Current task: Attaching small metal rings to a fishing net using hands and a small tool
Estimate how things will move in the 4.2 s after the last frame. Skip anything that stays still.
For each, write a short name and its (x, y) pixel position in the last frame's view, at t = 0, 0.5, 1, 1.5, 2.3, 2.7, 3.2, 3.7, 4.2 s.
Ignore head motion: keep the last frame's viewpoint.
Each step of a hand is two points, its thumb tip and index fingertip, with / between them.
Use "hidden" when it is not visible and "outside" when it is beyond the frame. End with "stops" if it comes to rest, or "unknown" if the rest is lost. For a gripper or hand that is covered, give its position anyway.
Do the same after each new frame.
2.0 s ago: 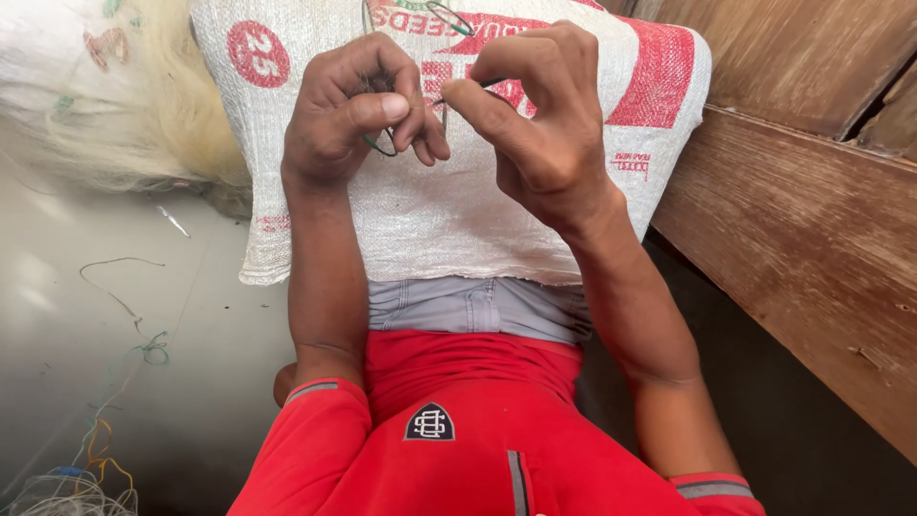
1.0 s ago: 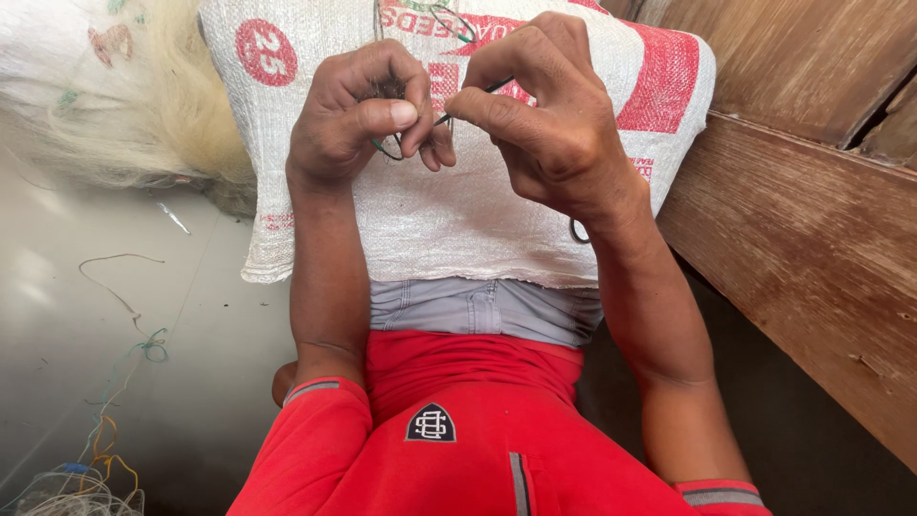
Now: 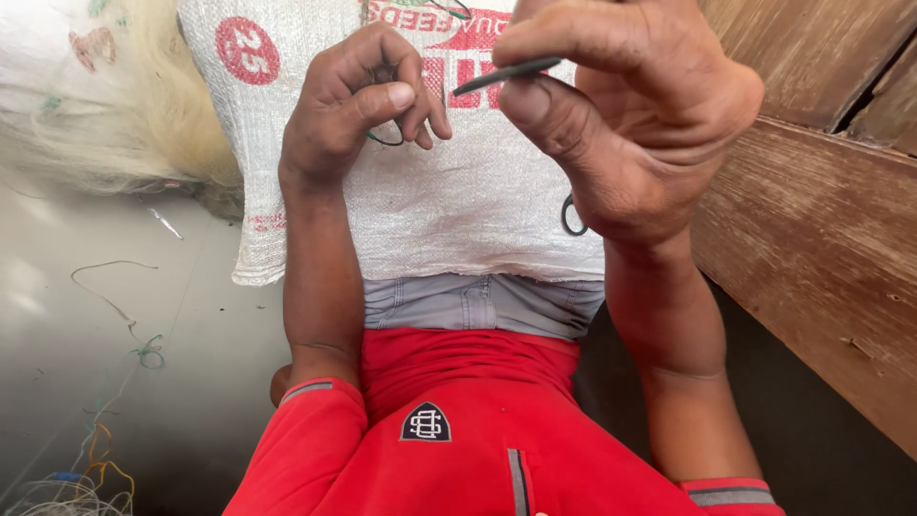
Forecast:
black netting needle: (509, 73) (544, 181) (615, 137) (658, 36) (720, 142) (617, 227) (465, 191) stops
small black-handled scissors: (573, 212) (573, 212) (573, 212) (573, 212) (573, 212) (573, 212) (573, 212) (593, 199) (596, 149)
bunch of metal rings: (385, 118) (392, 113) (395, 117) (389, 92) (386, 101) (383, 98) (375, 87) (383, 94) (382, 75)
left hand: (407, 96)/(411, 92) (409, 91)/(414, 87) (411, 103)/(419, 96) (435, 115)/(435, 80) (433, 90)/(433, 87) (435, 96)/(429, 80) (429, 85)/(426, 64) (427, 85)/(424, 65) (421, 82)/(436, 50)
right hand: (495, 97)/(514, 51) (540, 192)/(546, 169) (614, 159)/(633, 128) (700, 46)/outside (739, 163)/(770, 103) (622, 229)/(634, 208) (483, 219)/(489, 182) (584, 214)/(601, 188) (576, 153)/(599, 115)

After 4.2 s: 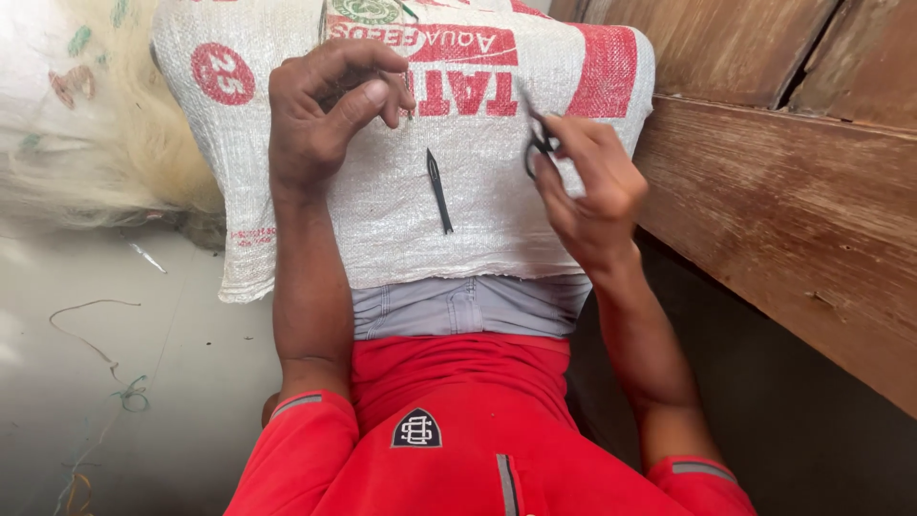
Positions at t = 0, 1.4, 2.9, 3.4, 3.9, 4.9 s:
black netting needle: (438, 192) (438, 192) (438, 192) (438, 192) (438, 192) (463, 144)
small black-handled scissors: (540, 133) (453, 84) (454, 91) (553, 190) (562, 193) (562, 193)
bunch of metal rings: (351, 89) (346, 93) (345, 101) (330, 81) (310, 77) (303, 114)
left hand: (388, 94)/(397, 64) (387, 93)/(401, 58) (387, 95)/(405, 69) (302, 42)/(324, 10) (315, 48)/(307, 43) (280, 81)/(286, 67)
right hand: (534, 152)/(548, 114) (460, 99)/(454, 68) (461, 99)/(454, 73) (553, 206)/(561, 182) (438, 185)/(448, 152) (471, 101)/(467, 82)

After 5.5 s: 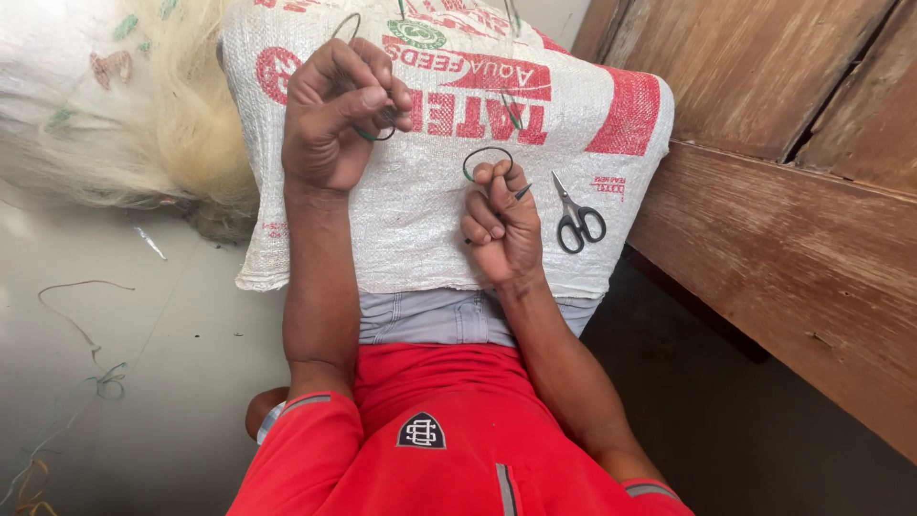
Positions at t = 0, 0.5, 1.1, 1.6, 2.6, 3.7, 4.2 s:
black netting needle: (502, 206) (504, 202) (514, 216) (525, 227) (502, 197) (509, 205) (393, 161)
bunch of metal rings: (372, 116) (365, 130) (360, 158) (373, 175) (350, 148) (367, 156) (359, 165)
metal ring with green binding: (487, 165) (478, 162) (475, 168) (486, 168) (460, 145) (415, 89) hidden
metal ring with green binding: (345, 32) (361, 33) (351, 67) (343, 82) (327, 59) (344, 66) (344, 70)
left hand: (378, 96)/(365, 86) (371, 96)/(378, 65) (370, 111)/(368, 95) (377, 130)/(370, 115) (367, 113)/(362, 92) (389, 125)/(388, 104) (375, 134)/(378, 108)
right hand: (501, 183)/(503, 173) (491, 180)/(496, 170) (490, 190)/(489, 176) (502, 194)/(501, 179) (472, 170)/(477, 163) (516, 178)/(508, 141) (426, 67)/(355, 69)

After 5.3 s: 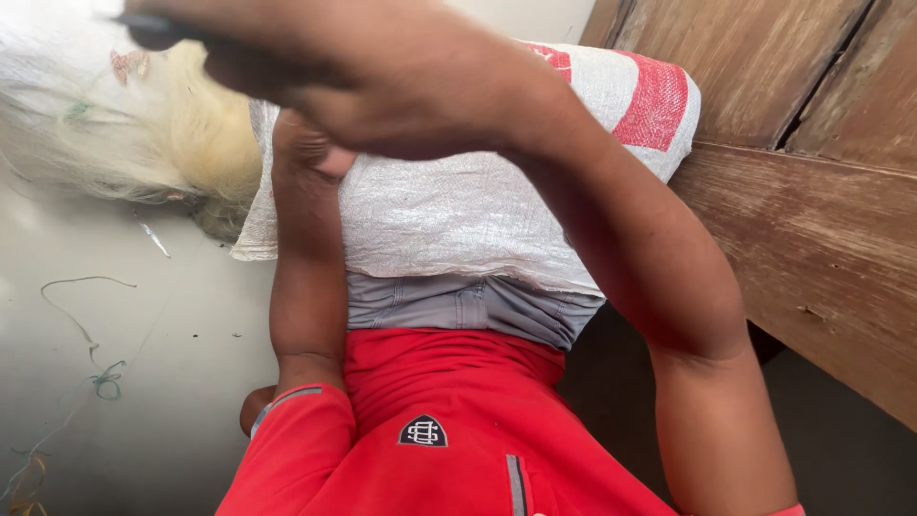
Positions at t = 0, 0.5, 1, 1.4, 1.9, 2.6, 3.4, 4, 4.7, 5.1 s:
black netting needle: (160, 24) hidden hidden hidden hidden (459, 67) (461, 72) (445, 89) (457, 87) (477, 87)
left hand: (372, 75)/(369, 52) (374, 75)/(381, 63) (390, 89)/(387, 69) (403, 95)/(393, 70) (390, 78)/(390, 68) (393, 79)/(397, 71) (400, 84)/(402, 74) (404, 95)/(401, 80) stops
right hand: (282, 90)/(162, 29) (387, 29)/(379, 43) (374, 27)/(387, 56) (361, 34)/(363, 61) unknown

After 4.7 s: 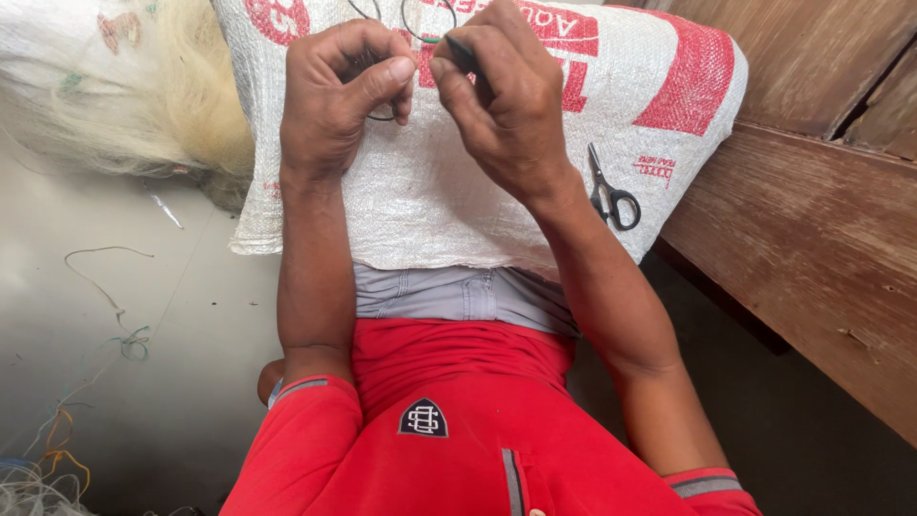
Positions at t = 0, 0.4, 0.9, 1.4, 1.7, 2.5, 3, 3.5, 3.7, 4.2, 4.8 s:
black netting needle: (470, 66) (494, 66) (473, 68) (447, 70) (389, 82) (453, 161) (444, 121) (475, 140) (508, 143) (444, 145) (455, 129)
bunch of metal rings: (375, 97) (379, 96) (363, 74) (364, 82) (368, 88) (355, 93) (364, 89) (365, 87) (368, 85) stops
metal ring with green binding: (428, 17) (432, 18) (435, 9) (432, 15) (431, 20) (432, 45) (429, 40) stops
left hand: (411, 70)/(409, 61) (413, 69)/(411, 60) (416, 70)/(406, 64) (422, 93)/(411, 86) (431, 106)/(425, 83) (401, 102)/(399, 92) (412, 105)/(410, 97) (412, 106)/(405, 100) (414, 105)/(407, 102) (417, 107)/(411, 99) (421, 113)/(415, 108)
right hand: (434, 54)/(437, 61) (455, 60)/(463, 64) (455, 68)/(439, 30) (432, 83)/(422, 43) (409, 88)/(389, 59) (454, 152)/(453, 125) (442, 126)/(459, 68) (465, 139)/(473, 79) (500, 157)/(505, 116) (439, 149)/(462, 82) (451, 125)/(455, 78)

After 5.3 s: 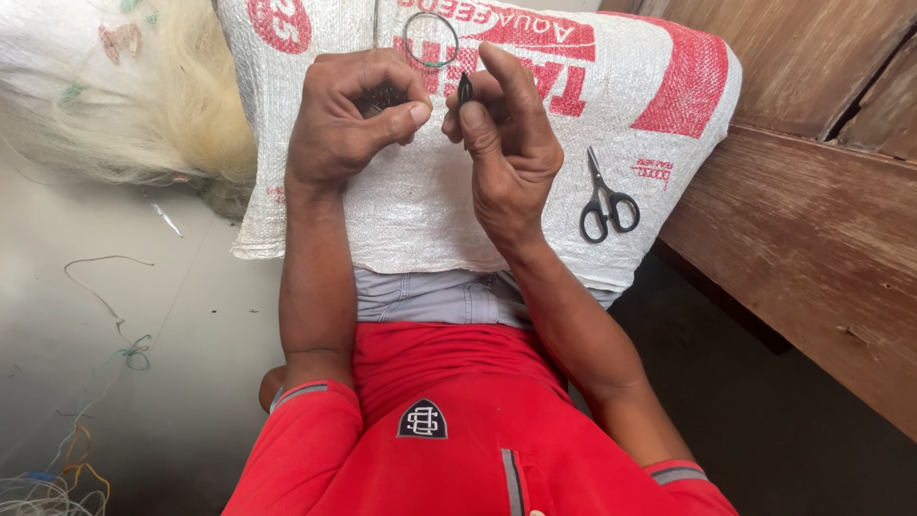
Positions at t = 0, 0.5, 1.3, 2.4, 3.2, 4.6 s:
black netting needle: (467, 109) (451, 116) (458, 114) (487, 127) (526, 226) (605, 129)
bunch of metal rings: (380, 99) (376, 95) (381, 99) (379, 101) (378, 104) (400, 114)
metal ring with green binding: (377, 22) (375, 20) (381, 22) (378, 26) (379, 29) (407, 29)
left hand: (428, 118)/(421, 113) (420, 115)/(417, 108) (425, 121)/(421, 113) (425, 119)/(421, 113) (421, 123)/(418, 117) (447, 123)/(433, 128)
right hand: (462, 113)/(494, 54) (448, 123)/(470, 56) (453, 122)/(462, 59) (471, 134)/(471, 115) (526, 259)/(539, 255) (641, 126)/(635, 113)

